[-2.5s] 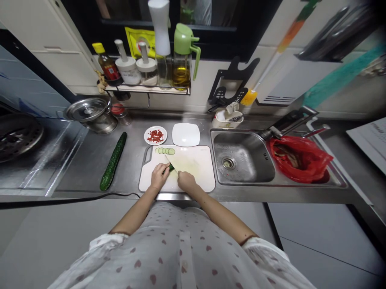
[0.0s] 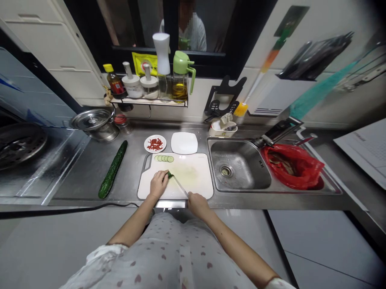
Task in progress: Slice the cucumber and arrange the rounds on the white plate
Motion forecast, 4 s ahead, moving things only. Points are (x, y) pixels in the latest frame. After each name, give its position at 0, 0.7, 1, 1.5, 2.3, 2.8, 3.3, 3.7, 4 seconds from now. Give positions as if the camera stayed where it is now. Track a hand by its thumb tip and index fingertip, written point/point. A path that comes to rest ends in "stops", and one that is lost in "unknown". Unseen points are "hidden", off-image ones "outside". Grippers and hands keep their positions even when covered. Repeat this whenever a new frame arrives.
kitchen knife with black handle: (184, 190) (187, 184) (188, 184) (193, 187) (197, 183) (197, 182) (198, 183) (195, 180) (194, 181)
thin cucumber round: hidden (180, 176) (181, 175) (185, 176) (173, 160) stops
left hand: (167, 175)/(169, 171) (164, 172)/(165, 168) (173, 171)/(173, 165) (186, 175)/(187, 174) (170, 159)/(171, 156) (171, 158)/(171, 158) (164, 160)/(164, 159) (161, 173)/(163, 170) (165, 174)/(165, 170)
right hand: (192, 200)/(190, 199) (192, 195)/(192, 191) (192, 194)/(193, 187) (196, 195)/(197, 187) (202, 193)/(203, 187) (203, 192)/(203, 187) (204, 191)/(203, 188) (200, 188)/(200, 189) (198, 189)/(198, 189)

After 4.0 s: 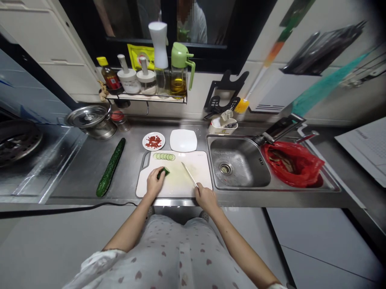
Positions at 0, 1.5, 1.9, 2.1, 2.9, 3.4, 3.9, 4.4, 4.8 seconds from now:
kitchen knife with black handle: (192, 179) (179, 182) (178, 181) (177, 179) (173, 174) (171, 173) (171, 172) (171, 172) (174, 174)
left hand: (164, 172)/(164, 168) (168, 176)/(170, 173) (168, 175)/(170, 173) stops
right hand: (197, 188)/(197, 187) (187, 192)/(184, 191) (186, 191)/(183, 190) (184, 189)/(182, 188) (180, 183)/(178, 182) (178, 182)/(176, 180) (178, 181)/(175, 179) (178, 182)/(176, 180) (179, 184)/(177, 183)

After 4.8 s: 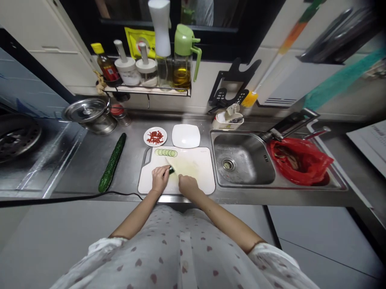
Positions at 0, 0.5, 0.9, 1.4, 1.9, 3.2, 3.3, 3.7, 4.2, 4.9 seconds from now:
kitchen knife with black handle: (176, 171) (173, 168) (174, 168) (177, 172) (177, 172) (180, 178) (180, 178) (183, 182) (187, 182) (192, 178)
left hand: (168, 169)/(170, 167) (168, 169)/(170, 167) (168, 169)/(170, 167) (168, 169)/(170, 167) (168, 169)/(170, 167) (168, 170)/(170, 167) (168, 170)/(170, 167) (168, 170)/(170, 167) (167, 169)/(169, 166) (174, 165)/(174, 161)
right hand: (181, 181)/(180, 180) (180, 178)/(178, 177) (180, 178)/(178, 177) (182, 181)/(180, 180) (183, 181)/(181, 181) (186, 187)/(185, 186) (187, 188)/(185, 187) (189, 191)/(187, 190) (193, 190)/(193, 191) (198, 186)/(198, 177)

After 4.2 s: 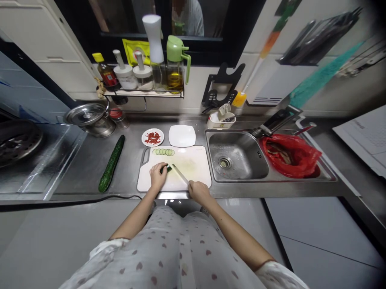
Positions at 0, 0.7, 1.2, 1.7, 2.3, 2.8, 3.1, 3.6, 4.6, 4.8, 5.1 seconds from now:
kitchen knife with black handle: (184, 178) (189, 174) (193, 176) (196, 175) (196, 174) (195, 174) (192, 172) (184, 171) (176, 172) (176, 172) (173, 170)
thin cucumber round: hidden (181, 166) (182, 169) (174, 155) stops
left hand: (165, 167)/(166, 165) (172, 162)/(171, 159) (183, 167)/(183, 166) (172, 155)/(172, 154) (170, 152)/(172, 151) (166, 151)/(167, 150) (161, 157)/(162, 156) (166, 167)/(167, 165) stops
right hand: (190, 185)/(191, 187) (195, 182)/(195, 173) (197, 182)/(197, 173) (204, 184)/(203, 176) (204, 183)/(203, 176) (202, 182)/(202, 177) (198, 178)/(197, 177) (189, 176)/(189, 178) (182, 180)/(181, 180) (182, 180)/(180, 179) (180, 178)/(178, 177)

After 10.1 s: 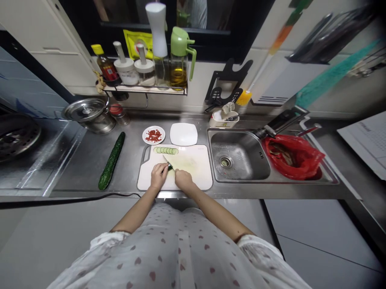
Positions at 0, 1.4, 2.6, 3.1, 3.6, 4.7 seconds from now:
kitchen knife with black handle: (173, 167) (184, 181) (194, 175) (196, 176) (196, 176) (197, 169)
thin cucumber round: hidden hidden (181, 161) (178, 152) stops
left hand: (167, 167)/(169, 164) (167, 166)/(169, 164) (181, 161)/(180, 160) (176, 151)/(176, 151) (176, 149)/(175, 150) (172, 171)/(168, 160)
right hand: (179, 177)/(176, 175) (192, 189)/(190, 189) (201, 182)/(200, 175) (204, 185)/(204, 177) (203, 185)/(203, 178) (203, 177)/(202, 176)

